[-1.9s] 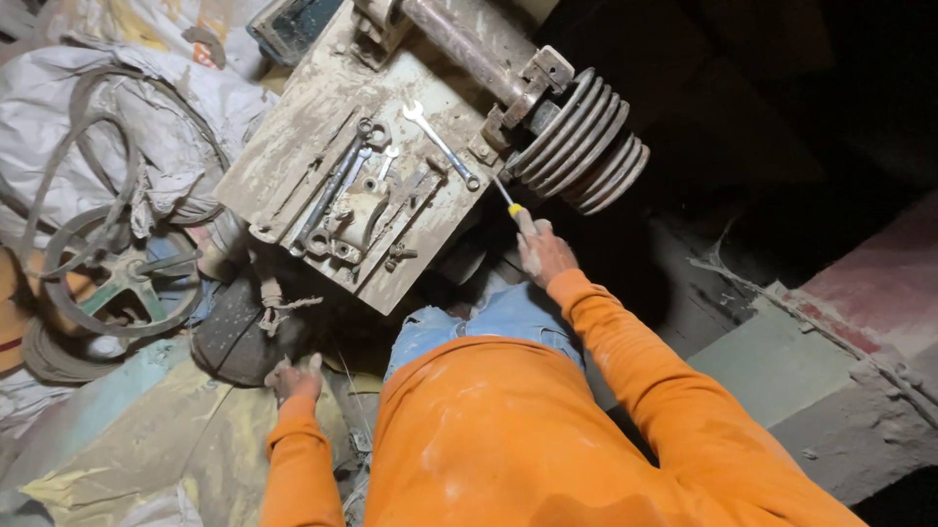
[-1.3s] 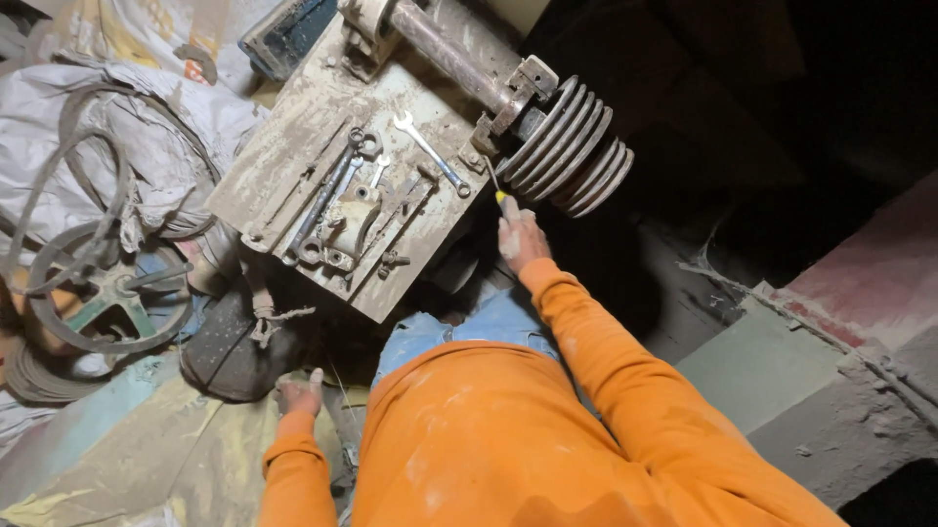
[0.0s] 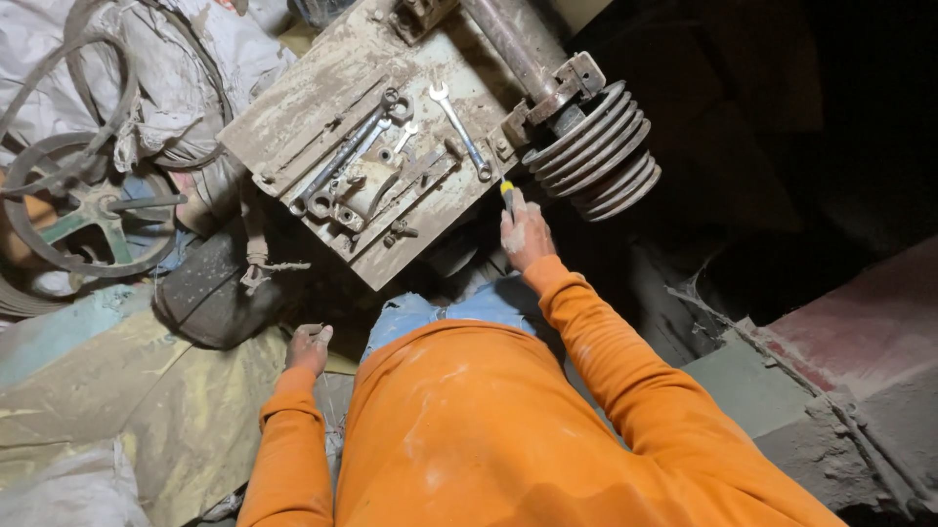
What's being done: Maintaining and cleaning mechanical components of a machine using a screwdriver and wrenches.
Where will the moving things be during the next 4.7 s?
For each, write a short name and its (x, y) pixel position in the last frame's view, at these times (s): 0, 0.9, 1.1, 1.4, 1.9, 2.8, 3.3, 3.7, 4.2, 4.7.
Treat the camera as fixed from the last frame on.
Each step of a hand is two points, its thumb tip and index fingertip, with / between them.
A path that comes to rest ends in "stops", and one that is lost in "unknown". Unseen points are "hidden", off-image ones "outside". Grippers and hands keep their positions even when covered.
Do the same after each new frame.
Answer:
yellow and grey screwdriver: (507, 187) (519, 158) (491, 190) (511, 157) (514, 159) (495, 176) (505, 210) (628, 94) (732, 153) (742, 136)
left hand: (329, 328)/(319, 329) (330, 323)/(330, 328) (347, 304)/(346, 298) (330, 314)/(326, 313) (328, 331)/(323, 332) (347, 319)/(343, 319) (356, 291)/(355, 289) (372, 305)/(369, 308) (446, 290)/(422, 288) (656, 187)/(587, 140)
right hand: (506, 214)/(517, 188) (511, 185)/(518, 165) (489, 209)/(495, 193) (516, 179)/(517, 171) (514, 178)/(518, 184) (502, 198)/(505, 186) (515, 229)/(517, 219) (634, 124)/(645, 104) (735, 184)/(746, 158) (759, 148)/(759, 153)

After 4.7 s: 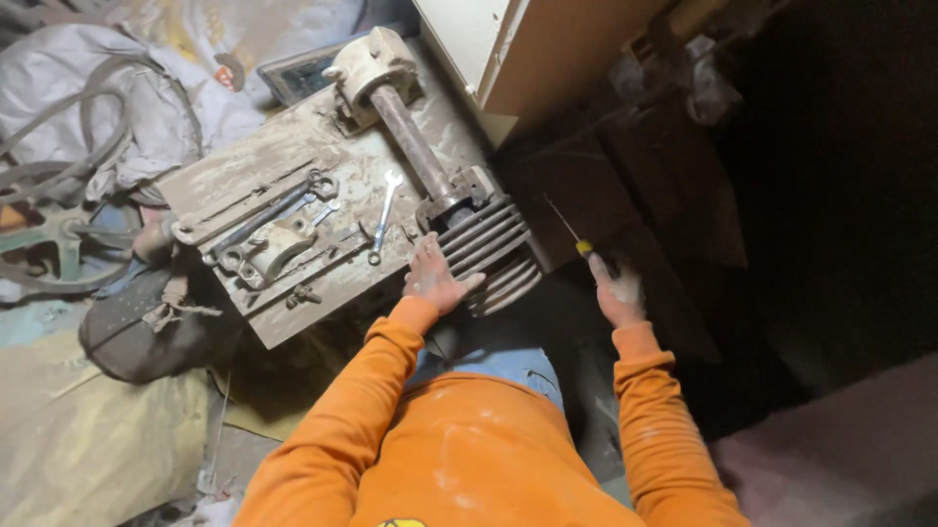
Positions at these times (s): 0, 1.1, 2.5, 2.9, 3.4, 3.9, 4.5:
yellow and grey screwdriver: (583, 247) (524, 181) (472, 142) (490, 113) hidden hidden (438, 228)
left hand: (482, 278)/(429, 231) (456, 219)/(449, 209) (431, 215)/(423, 197) (431, 206)/(422, 188) (360, 369)/(355, 358) (315, 424)/(318, 419) (304, 280)/(276, 260)
right hand: (594, 259)/(601, 265) (535, 191)/(533, 185) (474, 158)/(475, 155) (474, 166)/(482, 169) (462, 153)/(479, 158) (501, 149)/(515, 151) (441, 254)/(444, 245)

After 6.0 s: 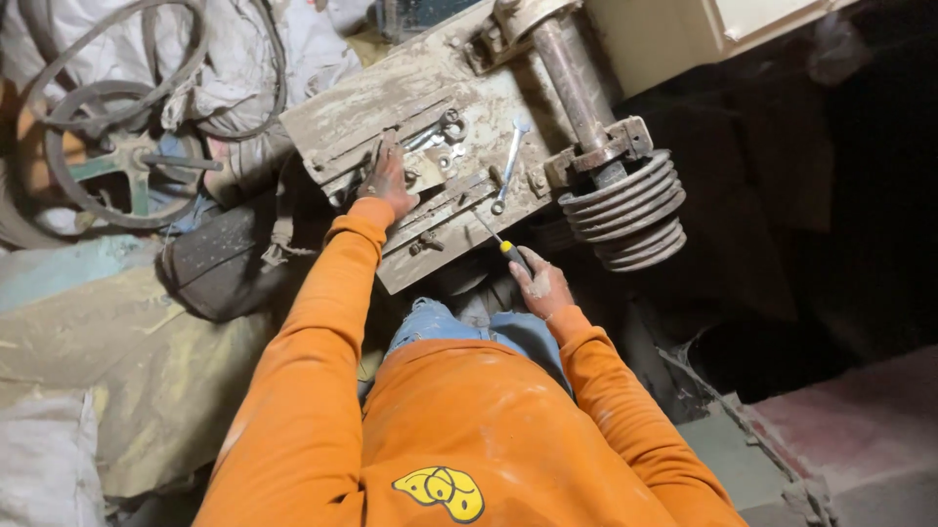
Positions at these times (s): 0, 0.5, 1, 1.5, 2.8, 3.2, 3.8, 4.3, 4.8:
yellow and grey screwdriver: (507, 247) (511, 237) (561, 195) (639, 182) (724, 160) (702, 173) (728, 174) (700, 144) (727, 207)
grooved pulley on steel shaft: (626, 211) (626, 211) (626, 211) (626, 211) (626, 211) (626, 211) (673, 235) (683, 233) (683, 235)
left hand: (411, 198)/(396, 142) (330, 213)/(326, 208) (245, 396)/(229, 395) (286, 321)/(275, 336) (594, 283)/(568, 227) (663, 270)/(640, 194) (657, 270)/(630, 194) stops
right hand: (512, 264)/(520, 246) (516, 258)/(524, 239) (569, 219)/(582, 198) (642, 191)/(650, 181) (733, 193)/(736, 165) (731, 183)/(720, 177) (734, 195)/(731, 180) (719, 172)/(723, 146) (741, 230)/(743, 223)

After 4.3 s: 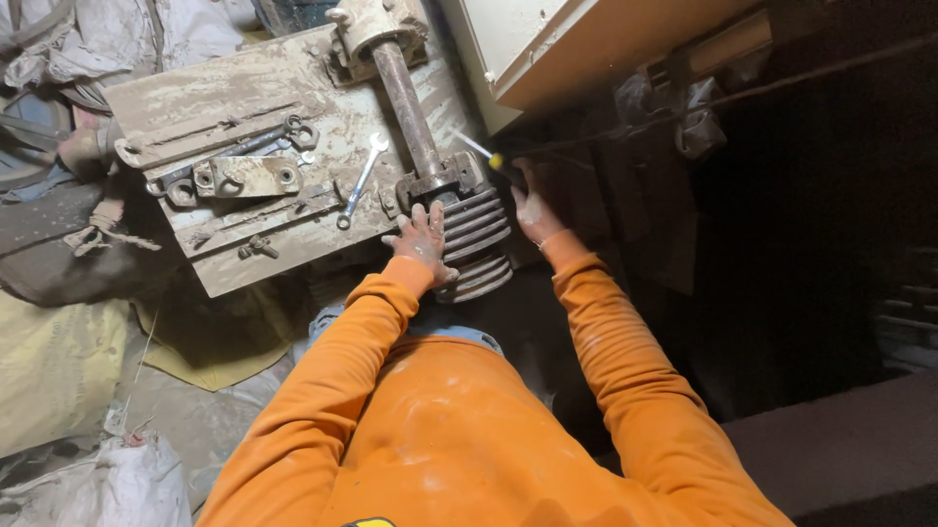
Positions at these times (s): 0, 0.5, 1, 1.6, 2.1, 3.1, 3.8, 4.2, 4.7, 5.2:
yellow and grey screwdriver: (495, 161) (531, 226) (531, 234) (538, 191) (515, 177) (511, 179) (512, 171) (500, 190) (483, 206) (474, 146)
left hand: (460, 277)/(435, 200) (457, 278)/(431, 203) (457, 277)/(425, 207) (483, 270)/(452, 213) (484, 268)/(421, 224) (513, 284)/(453, 219) (503, 291)/(449, 218) (498, 286)/(455, 216) (442, 274)/(421, 245) (268, 360)/(258, 364)
right hand: (513, 189)/(515, 165) (539, 246)/(548, 243) (553, 241)/(555, 232) (547, 202)/(551, 186) (526, 184)/(523, 172) (520, 186)/(526, 173) (523, 179)/(528, 165) (510, 201)/(512, 190) (496, 215)/(495, 201) (488, 139)/(506, 101)

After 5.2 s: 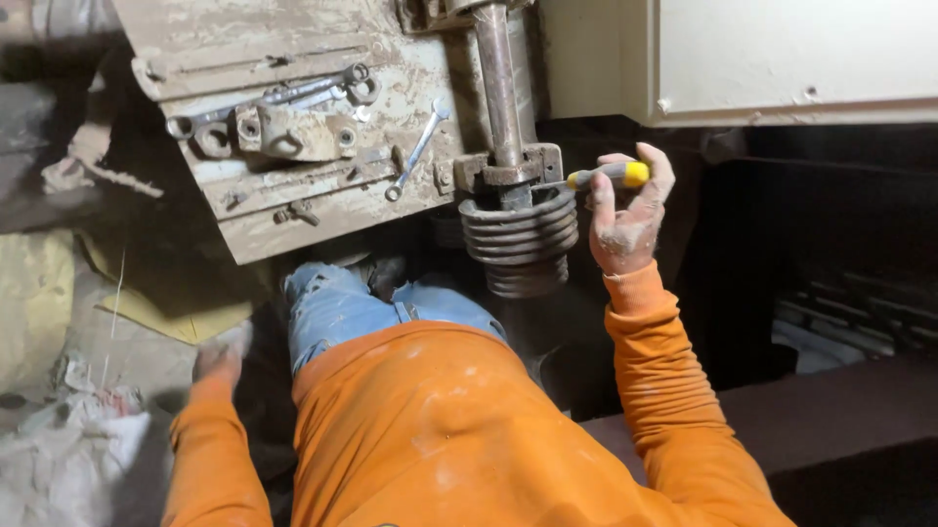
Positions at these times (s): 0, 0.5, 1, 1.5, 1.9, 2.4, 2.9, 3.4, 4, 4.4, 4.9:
yellow and grey screwdriver: (583, 179) (537, 81) (535, 77) (604, 195) (599, 258) (603, 224) (610, 244) (597, 276) (567, 269) (585, 263) (565, 284)
grooved pulley on steel shaft: (520, 239) (520, 239) (520, 239) (520, 239) (528, 258) (531, 258) (525, 261) (524, 255) (520, 258) (515, 262) (522, 258)
left hand: (236, 326)/(219, 327) (181, 319)/(183, 322) (165, 290)/(168, 293) (359, 257)/(340, 234) (519, 274)/(493, 223) (520, 276)/(488, 226) (503, 272)/(456, 233) (528, 268)/(462, 250) (534, 300)/(479, 254) (560, 280)/(557, 232) (490, 284)/(512, 252)
right hand: (602, 175)/(643, 142) (538, 63)/(557, 24) (529, 74)/(547, 34) (612, 211)/(639, 212) (604, 276)/(613, 251) (610, 237)/(611, 221) (614, 260)/(619, 248) (600, 289)/(604, 281) (573, 281)/(573, 278) (565, 266)/(560, 255) (545, 294)/(554, 299)

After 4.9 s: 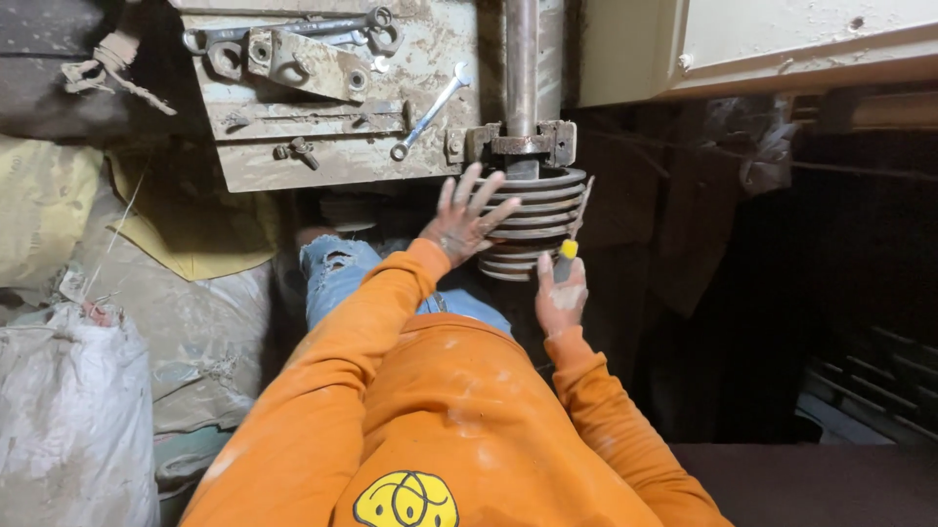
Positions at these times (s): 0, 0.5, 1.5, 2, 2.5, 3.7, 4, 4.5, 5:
yellow and grey screwdriver: (569, 249) (598, 239) (585, 241) (589, 245) (592, 265) (604, 257) (581, 244) (566, 258) (617, 274)
left hand: (489, 240)/(518, 201) (505, 234)/(456, 218) (524, 220)/(456, 184) (556, 227)/(493, 164) (517, 236)/(467, 180) (408, 199)/(365, 172) (534, 215)/(464, 178) (508, 217)/(440, 176) (305, 198)/(285, 206)
right hand: (545, 256)/(555, 265) (579, 238)/(574, 238) (564, 245)/(561, 252) (565, 249)/(570, 248) (572, 268)/(569, 261) (578, 264)/(584, 265) (552, 255)/(562, 257) (545, 272)/(562, 267) (592, 275)/(595, 270)

